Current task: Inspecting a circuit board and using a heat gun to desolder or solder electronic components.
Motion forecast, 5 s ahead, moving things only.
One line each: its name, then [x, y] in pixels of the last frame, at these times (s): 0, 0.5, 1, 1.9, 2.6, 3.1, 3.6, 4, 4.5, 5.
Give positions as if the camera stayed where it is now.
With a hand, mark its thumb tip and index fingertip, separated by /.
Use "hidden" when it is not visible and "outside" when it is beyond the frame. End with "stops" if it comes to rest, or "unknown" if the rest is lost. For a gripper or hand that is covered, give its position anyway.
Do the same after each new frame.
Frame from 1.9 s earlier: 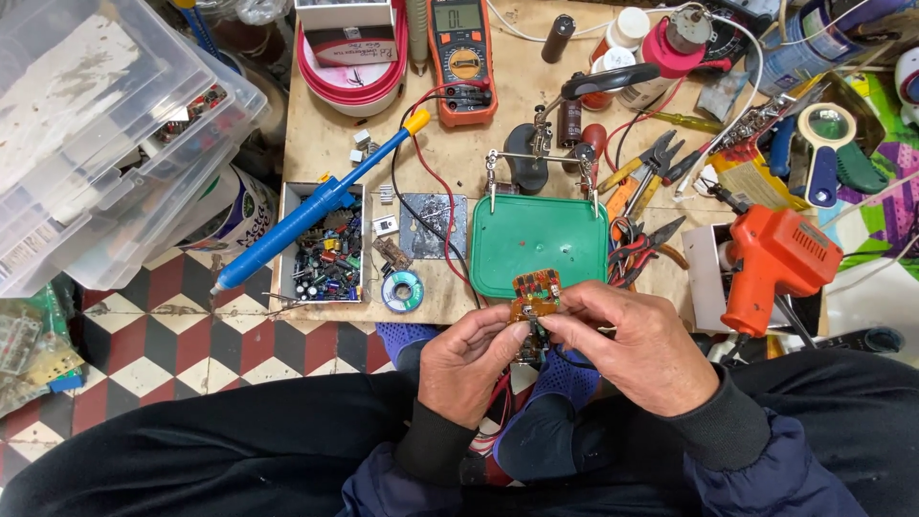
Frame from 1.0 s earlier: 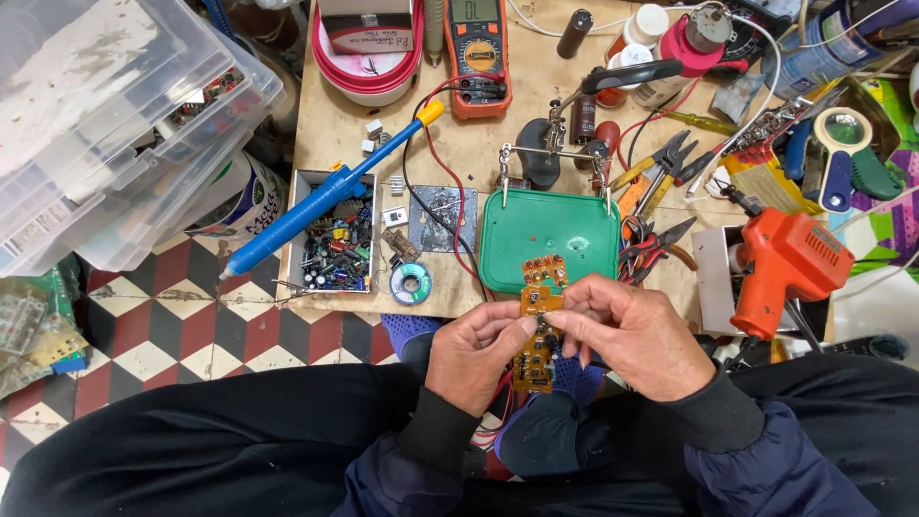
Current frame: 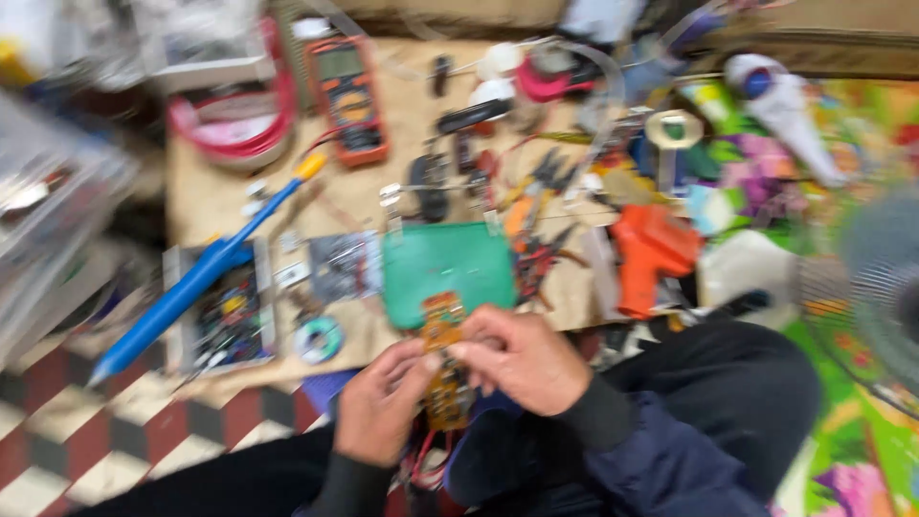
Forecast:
long green and brown circuit board: [445, 360] [468, 352] [542, 366] [452, 285] [452, 283] [449, 288] stops
left hand: [427, 372]/[428, 354] [434, 373]/[436, 351] [464, 396]/[425, 324] [457, 351]/[453, 308] [429, 332]/[443, 313] [436, 337]/[436, 316] [438, 343]/[437, 314] [430, 335]/[431, 315] stops
right hand: [461, 355]/[462, 352] [507, 372]/[518, 373] [565, 392]/[576, 391] [473, 280]/[464, 248] [461, 280]/[462, 272] stops

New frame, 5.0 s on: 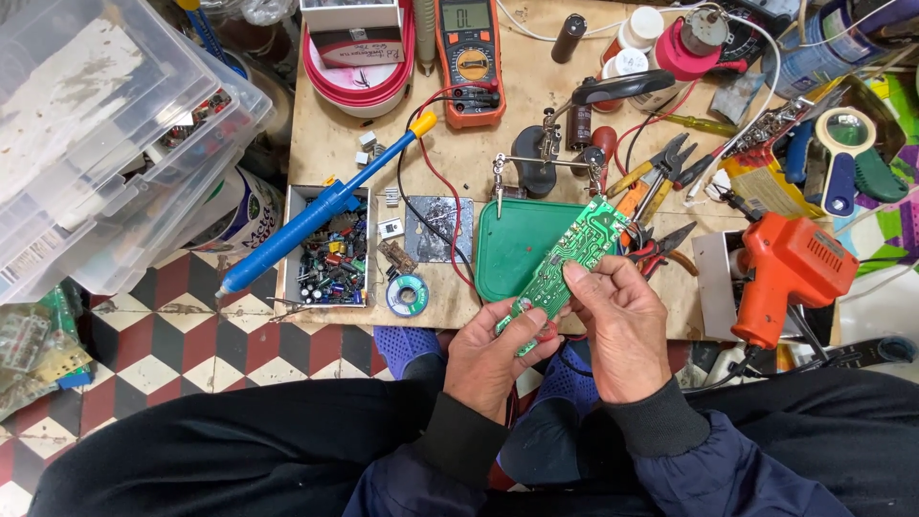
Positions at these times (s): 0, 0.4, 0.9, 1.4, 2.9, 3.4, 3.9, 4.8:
long green and brown circuit board: [563, 276] [572, 294] [569, 275] [609, 282] [510, 284] [492, 293] [479, 299] [487, 290]
orange soldering gun: [793, 267] [793, 267] [804, 262] outside outside outside [917, 350] hidden
left hand: [534, 319]/[534, 304] [553, 334]/[546, 315] [552, 323]/[535, 290] [573, 336]/[570, 308] [465, 310]/[451, 289] unknown
right hand: [579, 277]/[585, 267] [718, 288]/[704, 259] [806, 294]/[803, 304] [853, 278]/[836, 277] outside [853, 347]/[843, 346] [846, 351]/[837, 351] [642, 430]/[644, 412]

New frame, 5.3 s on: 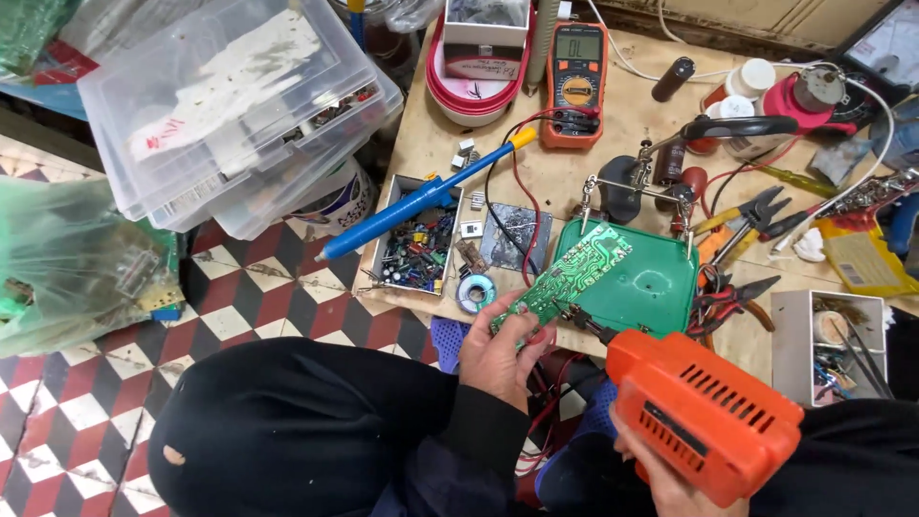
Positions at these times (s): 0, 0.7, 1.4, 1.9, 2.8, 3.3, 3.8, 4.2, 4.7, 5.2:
long green and brown circuit board: [561, 281] [564, 282] [565, 282] [567, 286] [569, 283] [570, 296] [614, 280] stops
orange soldering gun: hidden [688, 411] [683, 404] [686, 405] [725, 411] [802, 404] [811, 404] [800, 402] [797, 401] [781, 386]
left hand: [526, 328]/[514, 302] [529, 322]/[520, 299] [531, 322]/[522, 299] [530, 321]/[523, 299] [533, 322]/[525, 300] [544, 317]/[537, 299] [582, 291]/[573, 266] [580, 273]/[551, 249] [455, 269]/[461, 293] [461, 278]/[460, 293]

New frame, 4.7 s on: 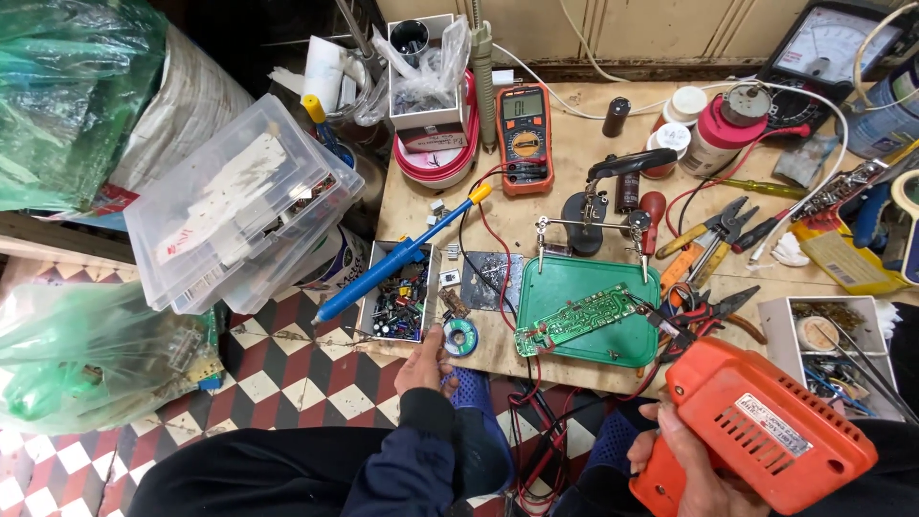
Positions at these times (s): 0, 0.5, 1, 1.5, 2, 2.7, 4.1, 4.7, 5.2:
orange soldering gun: [757, 428] [733, 414] [719, 417] [719, 420] [700, 420] [583, 282] [673, 332] [719, 412] [717, 421]
left hand: [432, 329]/[443, 351] [438, 337]/[445, 350] [444, 338]/[441, 335] [486, 337]/[486, 326] [484, 331]/[487, 320] [508, 304]/[503, 295] [498, 325]/[503, 316] [523, 350]/[539, 328] [528, 342]/[527, 317]
right hand: [670, 415]/[668, 405] [657, 409]/[675, 390] [646, 416]/[664, 395] [644, 421]/[648, 411] [630, 425]/[635, 423] [544, 318]/[549, 309] [610, 359]/[615, 349] [653, 422]/[650, 410] [654, 430]/[652, 418]

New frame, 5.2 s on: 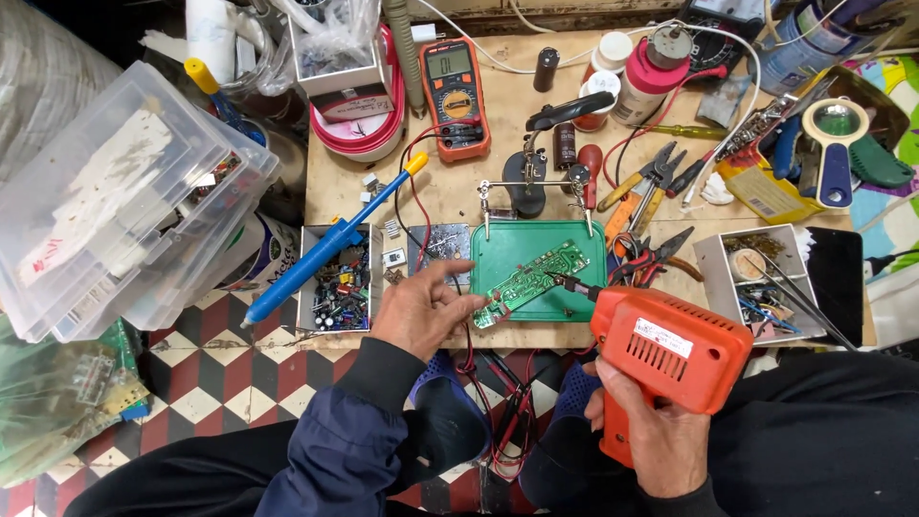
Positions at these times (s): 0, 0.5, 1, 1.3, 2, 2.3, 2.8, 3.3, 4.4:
orange soldering gun: [665, 352] [645, 354] [633, 354] [629, 355] [636, 364] [638, 365] [634, 364] stops
left hand: [478, 303]/[474, 277] [492, 306]/[496, 295] [492, 311]/[494, 301] [498, 308]/[498, 304] [507, 310]/[505, 304] stops
right hand: [609, 370]/[605, 358] [596, 376]/[595, 363] [584, 378]/[586, 363] [581, 379]/[584, 364] [585, 386]/[595, 363] [587, 386]/[598, 364] [584, 389]/[592, 365] [583, 387]/[588, 367] [580, 385]/[583, 372]

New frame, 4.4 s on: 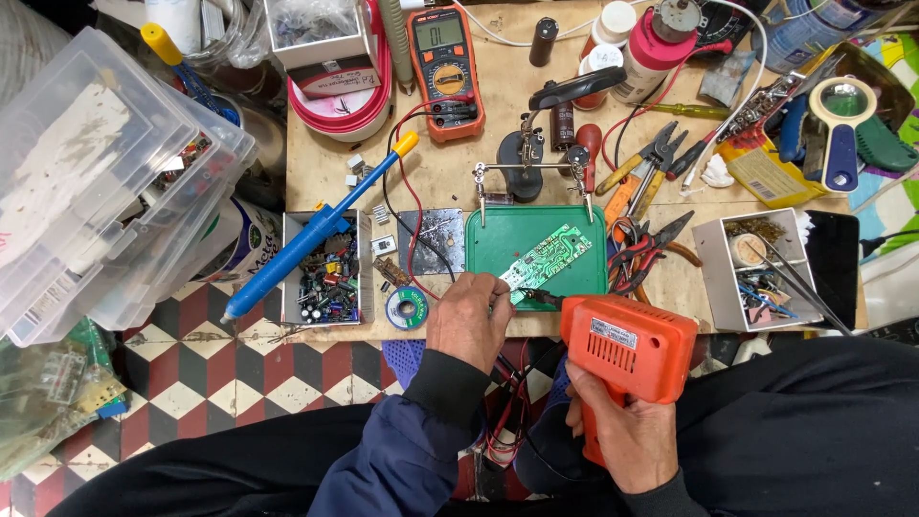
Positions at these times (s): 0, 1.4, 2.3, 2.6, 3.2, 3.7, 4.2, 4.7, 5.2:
right hand: [577, 374]/[580, 360] [591, 366]/[595, 346] [575, 370]/[576, 353] [571, 371]/[573, 356] [570, 370]/[571, 353] [569, 371]/[570, 354] [570, 370]/[570, 357] [568, 370]/[569, 357] [581, 371]/[583, 355]

